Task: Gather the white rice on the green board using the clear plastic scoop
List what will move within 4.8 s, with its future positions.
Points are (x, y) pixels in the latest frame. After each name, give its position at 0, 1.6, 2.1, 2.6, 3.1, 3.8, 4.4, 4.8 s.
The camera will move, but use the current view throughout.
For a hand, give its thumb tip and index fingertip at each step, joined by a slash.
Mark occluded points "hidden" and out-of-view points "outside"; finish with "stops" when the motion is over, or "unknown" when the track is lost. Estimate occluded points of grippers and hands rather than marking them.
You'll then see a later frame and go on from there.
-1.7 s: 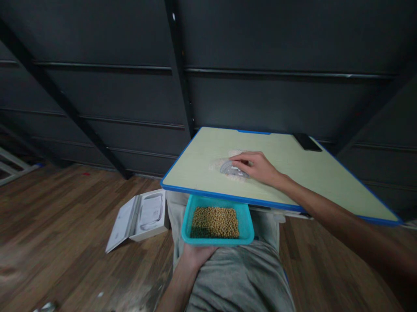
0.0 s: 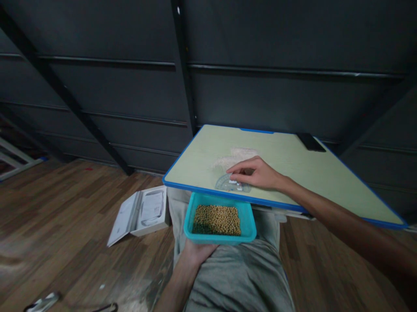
clear plastic protractor-shaped scoop: (233, 184) (252, 173) (258, 167) (271, 161) (279, 167) (268, 187) (264, 184) (238, 177)
teal plastic tub of beans: (220, 218) (218, 220) (248, 219) (253, 222) (257, 223) (258, 224) (255, 224) (252, 222)
left hand: (205, 213)/(212, 208) (206, 217)/(206, 207) (235, 210)/(241, 203) (240, 213)/(248, 203) (241, 215)/(250, 205) (237, 207)/(251, 199) (238, 208)/(250, 200) (232, 210)/(244, 204)
right hand: (232, 179)/(226, 175) (252, 167)/(251, 167) (258, 162)/(257, 160) (272, 158)/(267, 158) (283, 162)/(278, 162) (274, 188)/(264, 185) (270, 184)/(260, 181) (242, 177)/(233, 174)

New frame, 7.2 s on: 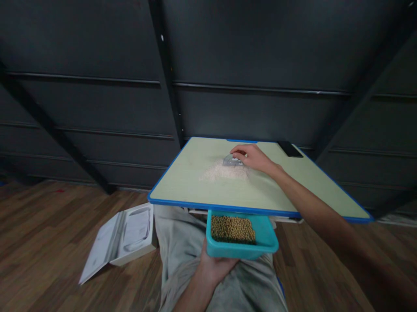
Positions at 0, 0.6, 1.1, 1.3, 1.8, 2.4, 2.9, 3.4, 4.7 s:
clear plastic protractor-shaped scoop: (233, 161) (232, 162) (226, 172) (218, 179) (209, 191) (210, 190) (214, 185) (230, 164) (225, 166)
teal plastic tub of beans: (240, 233) (241, 234) (235, 231) (225, 231) stops
pile of white rice: (227, 172) (227, 172) (226, 173) (222, 172) (227, 167) (227, 167) (219, 173) (225, 172) (225, 174)
left hand: (223, 228)/(231, 215) (224, 227)/(232, 214) (221, 228)/(226, 212) (210, 227)/(217, 214) (209, 226)/(215, 212) (205, 225)/(215, 212) (205, 224)/(214, 213) stops
right hand: (235, 155)/(229, 157) (234, 156)/(230, 157) (227, 166)/(223, 166) (220, 174)/(216, 174) (208, 187)/(200, 186) (208, 186)/(202, 183) (213, 180)/(206, 178) (234, 160)/(229, 158) (225, 161)/(221, 158)

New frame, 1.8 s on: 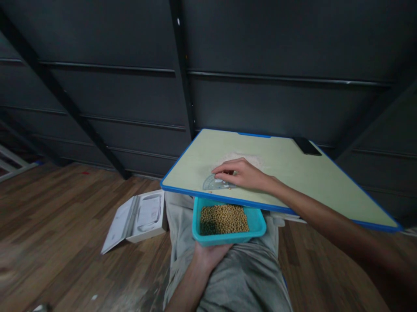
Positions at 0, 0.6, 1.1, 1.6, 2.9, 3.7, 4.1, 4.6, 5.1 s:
clear plastic protractor-shaped scoop: (218, 182) (219, 181) (223, 176) (241, 157) (235, 158) (250, 151) (242, 155) (222, 163) (207, 169)
pile of white rice: (238, 159) (238, 159) (230, 165) (235, 165) (235, 167) (237, 163) (235, 165) (236, 165) (244, 161)
right hand: (218, 177)/(210, 176) (218, 177)/(212, 174) (223, 172)/(216, 169) (245, 153)/(240, 151) (236, 154)/(232, 151) (253, 147)/(249, 144) (242, 151)/(237, 149) (223, 158)/(218, 155) (205, 163)/(199, 160)

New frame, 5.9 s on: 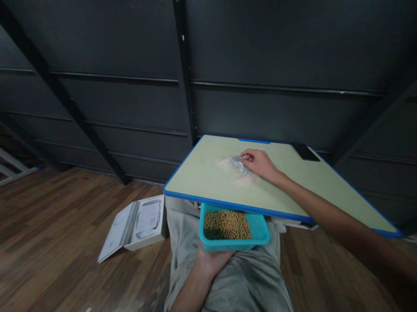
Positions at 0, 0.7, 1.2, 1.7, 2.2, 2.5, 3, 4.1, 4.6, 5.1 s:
clear plastic protractor-shaped scoop: (238, 165) (259, 159) (259, 155) (245, 163) (239, 163) (244, 163) (253, 158) (246, 151) (246, 153) (247, 156)
right hand: (241, 161)/(240, 159) (261, 154)/(261, 152) (258, 152)/(255, 151) (242, 163)/(238, 162) (240, 159)/(237, 159) (243, 158)/(241, 159) (256, 153)/(253, 153) (247, 149)/(246, 151) (246, 149)/(245, 150) (249, 152)/(247, 153)

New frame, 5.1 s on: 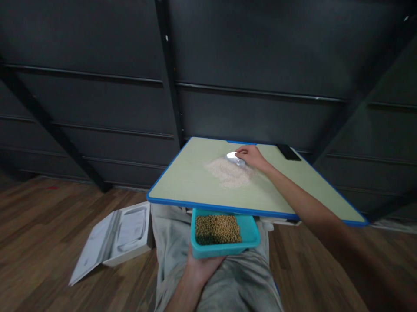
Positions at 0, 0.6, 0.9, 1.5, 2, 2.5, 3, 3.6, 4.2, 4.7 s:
clear plastic protractor-shaped scoop: (235, 159) (231, 162) (226, 165) (222, 169) (219, 173) (217, 177) (216, 177) (215, 182) (213, 186) (213, 191)
right hand: (236, 155)/(235, 156) (231, 158)/(230, 159) (227, 160)/(224, 160) (222, 164)/(218, 164) (220, 168)/(215, 168) (216, 173)/(212, 173) (216, 173)/(212, 173) (213, 177)/(210, 176) (211, 182)/(208, 182) (210, 187)/(210, 187)

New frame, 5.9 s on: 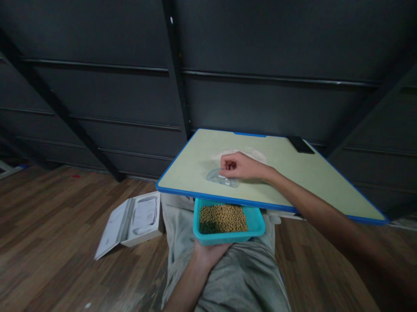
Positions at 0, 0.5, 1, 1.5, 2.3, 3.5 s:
clear plastic protractor-shaped scoop: (222, 178) (239, 159) (246, 156) (241, 157) (263, 146) (233, 157)
right hand: (221, 175)/(227, 174) (241, 155)/(244, 155) (246, 151)/(249, 152) (240, 153)/(244, 154) (264, 142)/(262, 143) (232, 153)/(234, 156)

